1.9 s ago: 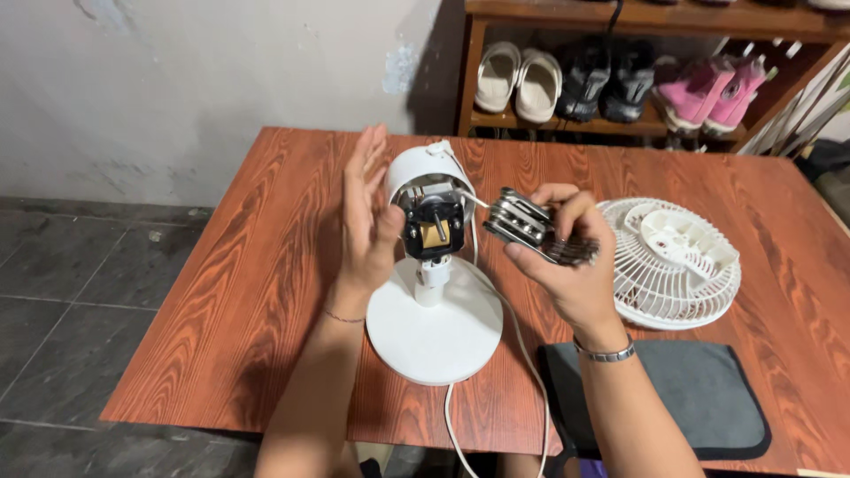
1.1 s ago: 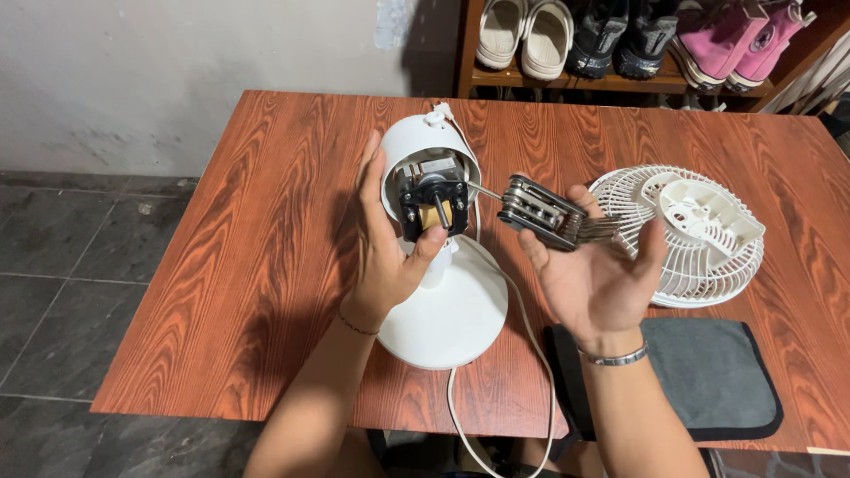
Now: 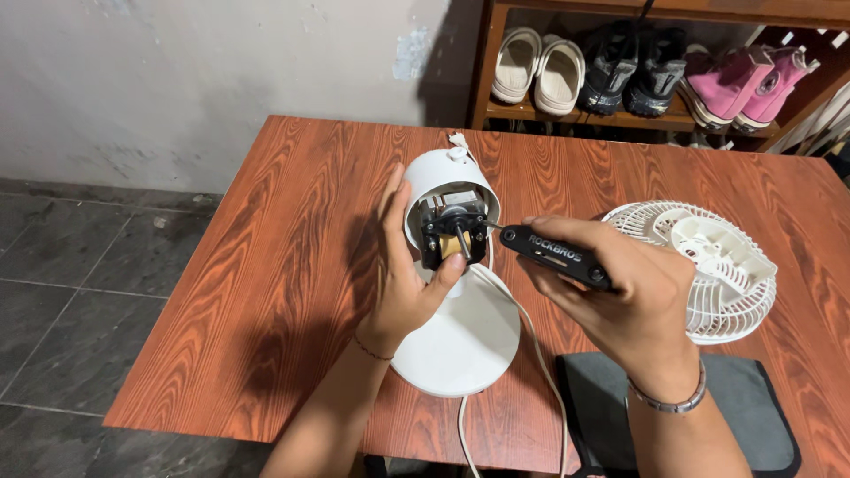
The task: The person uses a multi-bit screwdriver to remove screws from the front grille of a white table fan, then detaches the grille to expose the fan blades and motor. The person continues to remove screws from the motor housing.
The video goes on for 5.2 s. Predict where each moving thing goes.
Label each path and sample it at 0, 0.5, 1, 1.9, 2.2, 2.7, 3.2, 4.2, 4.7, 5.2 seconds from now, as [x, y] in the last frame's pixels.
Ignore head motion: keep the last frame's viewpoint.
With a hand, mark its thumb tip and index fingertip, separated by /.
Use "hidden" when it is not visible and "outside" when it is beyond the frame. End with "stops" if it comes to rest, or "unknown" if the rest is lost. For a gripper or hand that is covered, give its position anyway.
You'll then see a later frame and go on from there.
black folding multi-bit screwdriver: [555, 255] [544, 257] [525, 263] [534, 270] [529, 269] [550, 221] [555, 217] [550, 212] [551, 212] [559, 207]
white table fan body: [453, 268] [452, 266] [451, 265] [449, 262] [446, 264] [461, 247] [469, 245] stops
left hand: [458, 253]/[400, 182] [457, 251]/[402, 184] [449, 250]/[400, 186] [445, 249]/[399, 183] [456, 217]/[433, 147] [467, 190]/[438, 149] stops
right hand: [528, 259]/[545, 225] [521, 258]/[536, 225] [513, 283]/[521, 243] [496, 287]/[550, 236] [503, 285]/[538, 220] [522, 243]/[536, 193] [538, 229]/[552, 197] [527, 229]/[550, 172] [531, 240]/[547, 177] [534, 221]/[547, 186]

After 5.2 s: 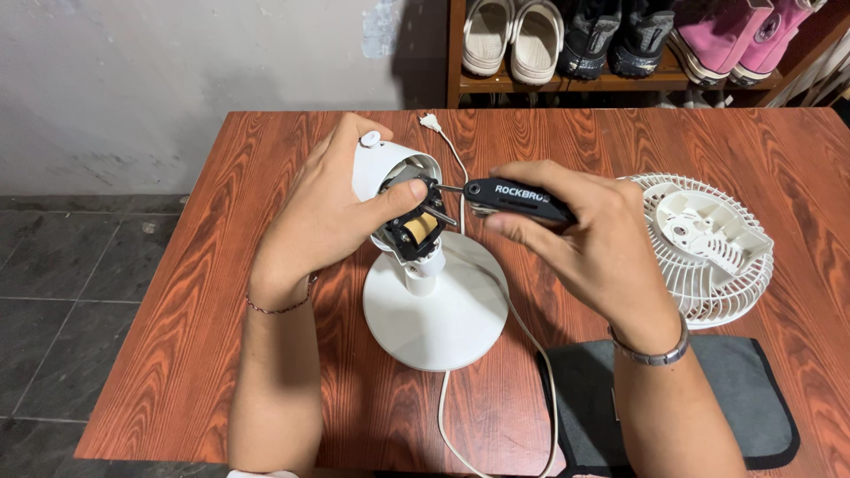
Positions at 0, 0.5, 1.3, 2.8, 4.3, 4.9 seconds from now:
right hand: [490, 221]/[502, 179] [486, 232]/[494, 176] [513, 211]/[503, 183] [502, 224]/[510, 178] [508, 222]/[507, 181] [504, 235]/[488, 171]

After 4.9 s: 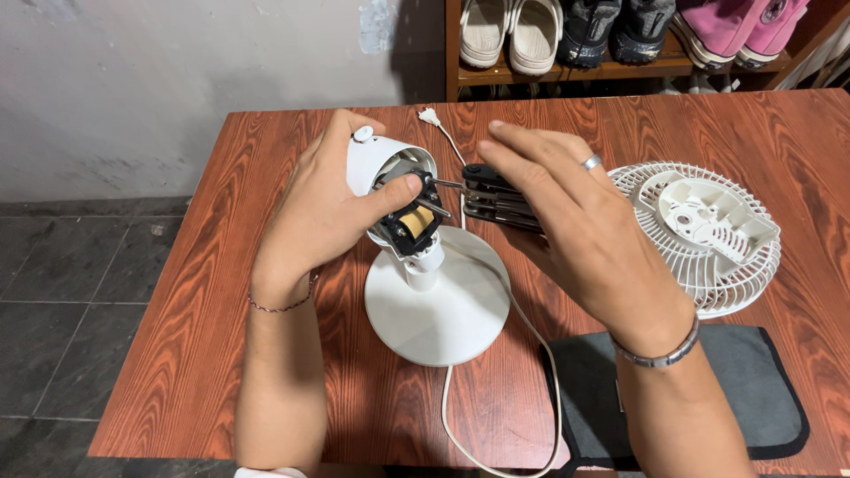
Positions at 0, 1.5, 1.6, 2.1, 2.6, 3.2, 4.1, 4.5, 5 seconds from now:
right hand: [498, 227]/[480, 162] [504, 211]/[492, 162] [489, 222]/[491, 168] [480, 238]/[492, 132] [472, 247]/[494, 173] [487, 214]/[511, 144] [504, 229]/[496, 143] [491, 211]/[503, 144] [491, 229]/[503, 191]

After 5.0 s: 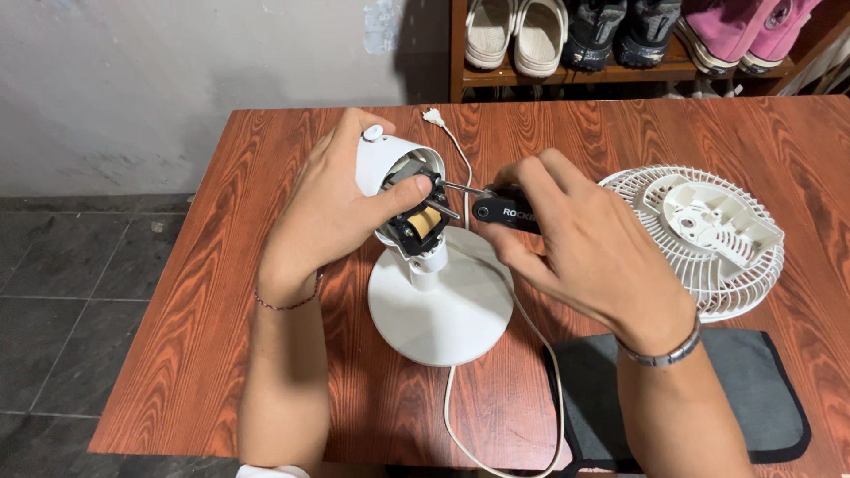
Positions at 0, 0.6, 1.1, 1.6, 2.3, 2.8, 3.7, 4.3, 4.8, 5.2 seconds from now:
black folding multi-bit screwdriver: [511, 208] [519, 196] [518, 195] [525, 193] [518, 187] [527, 199] [521, 199] [517, 205] stops
right hand: [498, 228]/[511, 191] [501, 229]/[527, 167] [525, 204]/[512, 166] [506, 214]/[516, 154] [502, 203]/[513, 167] [493, 215]/[503, 164] [503, 234]/[507, 159] [510, 235]/[517, 189] [494, 231]/[512, 184] [484, 223]/[504, 173]

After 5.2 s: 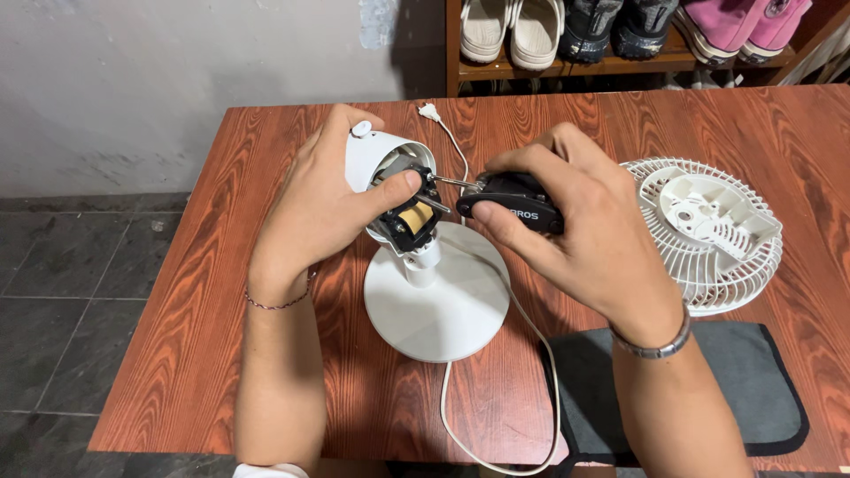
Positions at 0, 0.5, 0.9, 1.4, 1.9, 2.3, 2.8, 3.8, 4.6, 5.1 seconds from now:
black folding multi-bit screwdriver: [514, 203] [517, 184] [508, 169] [514, 191] [511, 174] [514, 196] [515, 182] [522, 184] [527, 181] [518, 192]
right hand: [477, 219]/[497, 168] [487, 217]/[531, 146] [492, 201]/[512, 143] [477, 217]/[507, 191] [494, 202]/[518, 150] [477, 198]/[513, 162] [495, 211]/[512, 125] [548, 224]/[528, 170] [516, 218]/[529, 149] [521, 208]/[512, 183]

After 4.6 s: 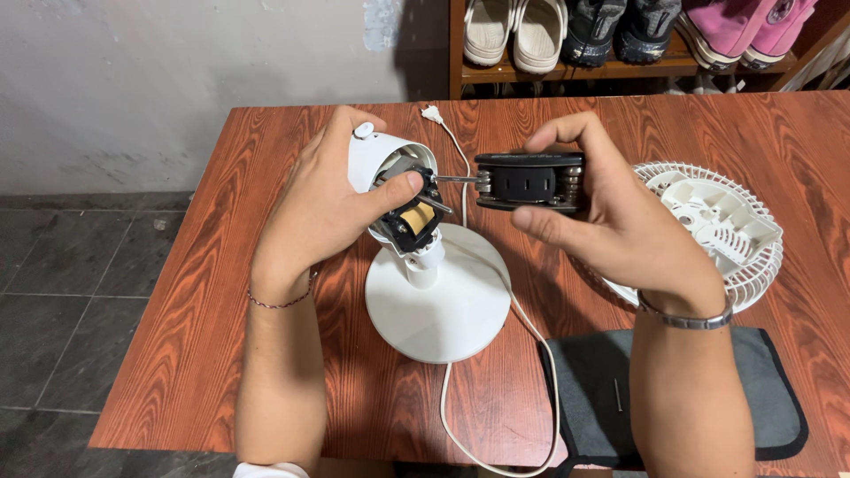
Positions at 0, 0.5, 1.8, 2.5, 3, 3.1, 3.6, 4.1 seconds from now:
black folding multi-bit screwdriver: [529, 182] [520, 193] [520, 194] [514, 183] [509, 196] [511, 193] stops
right hand: [517, 219]/[531, 150] [522, 208]/[513, 183] [493, 227]/[520, 162] [495, 204]/[524, 158] [493, 205]/[497, 172] [494, 207]/[497, 156] [499, 218]/[504, 122] [495, 211]/[492, 180]

